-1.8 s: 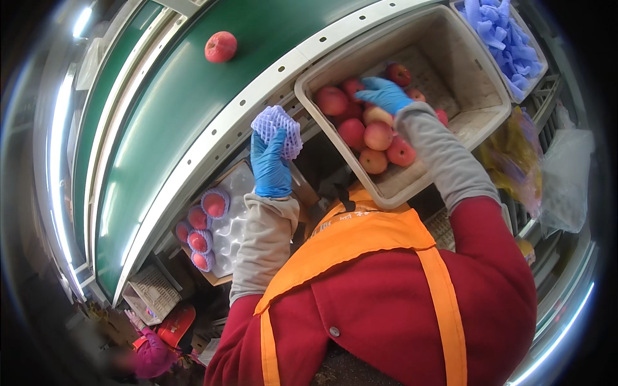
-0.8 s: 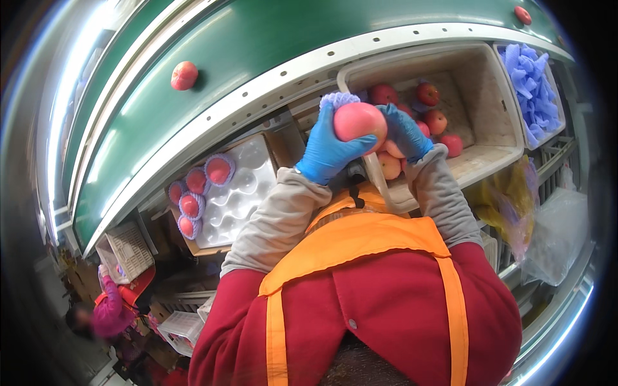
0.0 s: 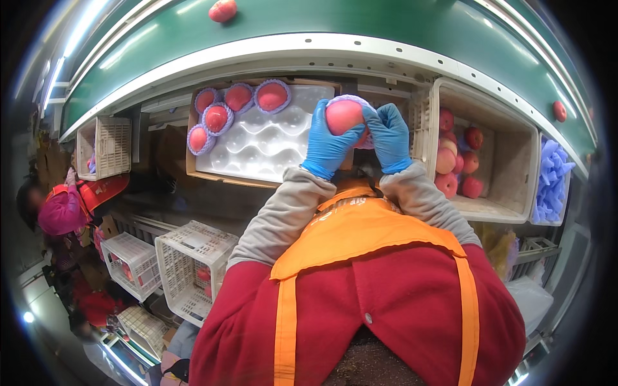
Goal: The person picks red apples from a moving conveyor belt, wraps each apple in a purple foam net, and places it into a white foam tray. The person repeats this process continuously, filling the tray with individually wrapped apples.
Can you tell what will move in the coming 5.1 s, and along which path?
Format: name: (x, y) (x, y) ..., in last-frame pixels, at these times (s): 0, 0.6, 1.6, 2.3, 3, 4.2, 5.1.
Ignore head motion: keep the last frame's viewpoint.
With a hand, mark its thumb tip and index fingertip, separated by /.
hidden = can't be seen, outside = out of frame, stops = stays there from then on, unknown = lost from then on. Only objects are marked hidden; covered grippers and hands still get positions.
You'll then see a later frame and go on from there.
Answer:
purple foam net: (351, 102) (350, 128) (248, 123) (259, 116) (252, 118) stops
red apple: (345, 118) (350, 126) (248, 123) (257, 117) (251, 117) stops
red-yellow apple: (559, 111) (559, 111) (559, 111) (559, 111) (559, 111) outside (158, 114)
purple foam net: hidden hidden hidden hidden hidden (470, 166) (422, 100)
left hand: (361, 128)/(332, 101) (351, 158)/(311, 94) (263, 135)/(232, 109) (264, 127)/(249, 102) (418, 101)/(429, 84) outside (178, 122)/(194, 103)
right hand: (367, 111)/(373, 122) (368, 104)/(346, 109) (281, 127)/(280, 108) (278, 111)/(263, 91) (479, 171)/(480, 169) (478, 179)/(482, 179) (441, 116)/(437, 99)

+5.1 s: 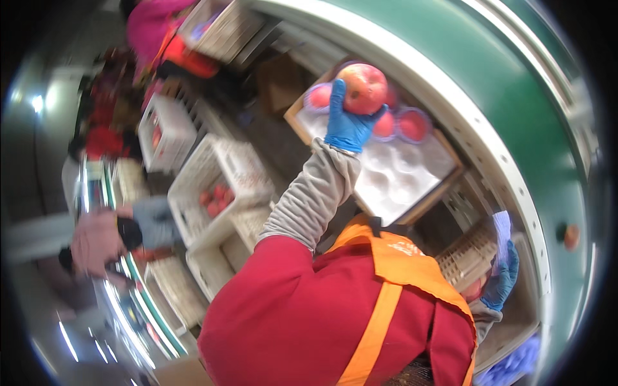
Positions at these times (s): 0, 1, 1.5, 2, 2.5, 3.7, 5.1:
purple foam net: (501, 237) (425, 175) (463, 239) (481, 249) (477, 259) (511, 257) (487, 272)
red apple: (467, 317) (467, 317) (467, 317) (467, 317) (467, 317) (459, 308) (485, 259)
left hand: (333, 81)/(354, 75) (241, 141)/(243, 136) (449, 248)/(464, 234) (481, 236)/(485, 237) (486, 232)/(490, 235) (509, 259)/(518, 246) (482, 240)/(495, 245)
right hand: (502, 262)/(510, 247) (428, 195)/(438, 174) (465, 239)/(477, 227) (486, 260)/(489, 252) (492, 273)/(494, 261) (461, 307)/(465, 306) (498, 265)/(497, 247)

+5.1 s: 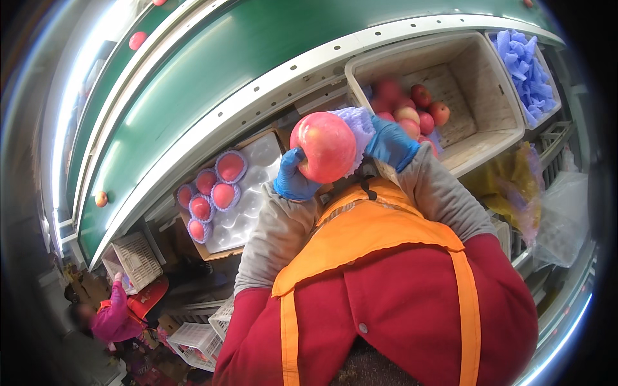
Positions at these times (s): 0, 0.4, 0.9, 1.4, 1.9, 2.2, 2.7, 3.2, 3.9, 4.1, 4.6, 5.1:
purple foam net: (357, 133) (338, 141) (315, 114) (319, 136) (307, 139) (301, 155) (280, 184) (234, 229) (219, 241) (213, 234) (218, 238) (218, 238)
red apple: (323, 147) (302, 154) (313, 137) (312, 140) (305, 142) (299, 158) (277, 188) (230, 233) (217, 243) stops
bunch of purple foam nets: hidden hidden hidden hidden hidden hidden hidden hidden hidden hidden (523, 58) (507, 66)
left hand: (291, 155)/(319, 125) (282, 159)/(299, 136) (331, 141)/(288, 125) (331, 152)/(286, 111) (330, 159)/(266, 133) (317, 185)/(270, 144) (272, 198)/(244, 174) (245, 235)/(210, 228) (224, 241)/(196, 238) (222, 225)/(200, 220) (318, 149)/(308, 126) (340, 130)/(332, 109)
right hand: (360, 112)/(341, 110) (343, 120)/(337, 118) (332, 128)/(343, 133) (318, 116)/(305, 116) (325, 118)/(300, 125) (312, 123)/(292, 135) (278, 156)/(267, 168) (240, 199)/(243, 197) (322, 120)/(314, 117) (427, 85)/(424, 86) (511, 49)/(538, 53) (506, 64)/(499, 65)

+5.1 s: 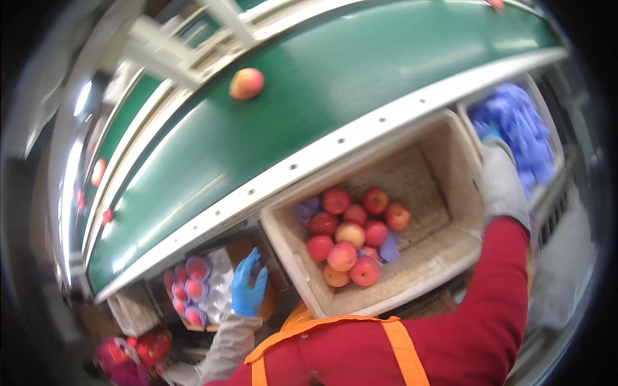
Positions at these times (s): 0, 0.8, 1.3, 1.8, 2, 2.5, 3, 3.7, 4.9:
bunch of purple foam nets: (498, 121) (454, 181) (393, 240) stops
red-yellow apple: (246, 84) (190, 123) (252, 202) (327, 205) (309, 213) stops
purple foam net: hidden hidden hidden (386, 236) (375, 236) (322, 249) (309, 269) (313, 267) (278, 224)
left hand: (263, 267)/(255, 249) (201, 126)/(174, 121) (243, 199)/(256, 179) (329, 224)/(328, 208) (351, 230)/(354, 218) (318, 249)/(324, 244) (304, 268)/(314, 260) (301, 262)/(306, 258) (284, 238)/(275, 206)
right hand: (497, 120)/(488, 122) (448, 190)/(447, 175) (398, 229)/(400, 208) (390, 244)/(396, 221) (376, 247)/(386, 220) (322, 258)/(325, 246) (320, 273)/(315, 266) (323, 263)/(318, 256) (370, 186)/(374, 178)

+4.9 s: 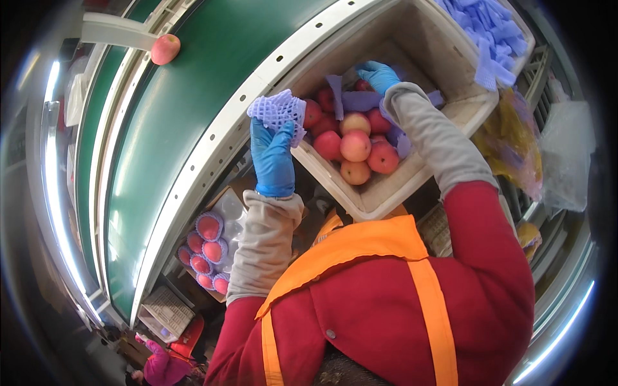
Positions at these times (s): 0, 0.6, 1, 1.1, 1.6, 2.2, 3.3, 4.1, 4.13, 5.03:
purple foam net: (278, 114) (272, 111) (258, 129) (241, 155) (235, 247) (210, 253) (221, 251) (243, 269) (246, 267) (222, 272)
dark red apple: (364, 85) (371, 65) (295, 132) (274, 156) (222, 261) (222, 257) (235, 257) (242, 267) (246, 267) (223, 272)
left hand: (289, 124)/(269, 99) (314, 130)/(274, 98) (328, 143)/(278, 114) (307, 160)/(258, 138) (211, 273)/(215, 236) (240, 242)/(214, 245) (258, 252)/(212, 260) (266, 264)/(226, 262) (270, 261)/(226, 262) (235, 268)/(214, 266)
right hand: (355, 77)/(355, 71) (379, 76)/(367, 48) (307, 148)/(290, 105) (287, 166)/(267, 136) (230, 226)/(224, 225) (227, 249)/(232, 245) (245, 249)/(229, 234) (234, 255)/(238, 248) (235, 256)/(238, 248) (229, 249)/(212, 255)

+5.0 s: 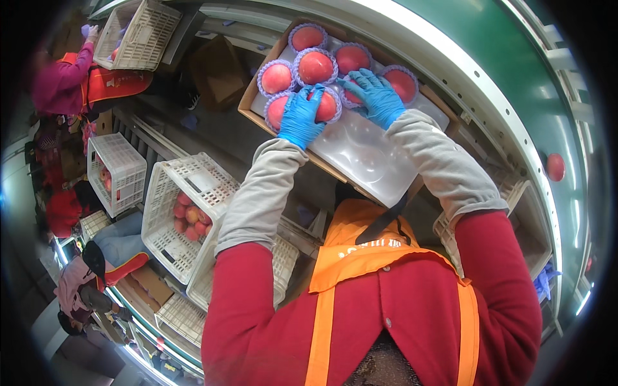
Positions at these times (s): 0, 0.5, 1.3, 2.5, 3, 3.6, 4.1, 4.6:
red-yellow apple: hidden hidden hidden (512, 201) (512, 201) (512, 201) (512, 201) (528, 232)
red apple: (555, 167) (555, 167) (551, 234) (525, 234) stops
purple foam net: hidden hidden hidden (514, 235) (519, 237) (533, 212) (540, 185) (539, 185)
left hand: (322, 119)/(321, 87) (326, 120)/(316, 83) (535, 238)/(544, 211) (520, 228)/(522, 228) (526, 210)/(528, 204) (533, 216)/(538, 207) (538, 192)/(544, 174) (531, 198)/(543, 176)
right hand: (353, 107)/(340, 82) (457, 102)/(473, 75) (538, 241)/(569, 235) (514, 236)/(513, 231) (521, 245)/(521, 235) (523, 237)/(523, 229) (494, 201)/(506, 192) (529, 230)/(520, 210)

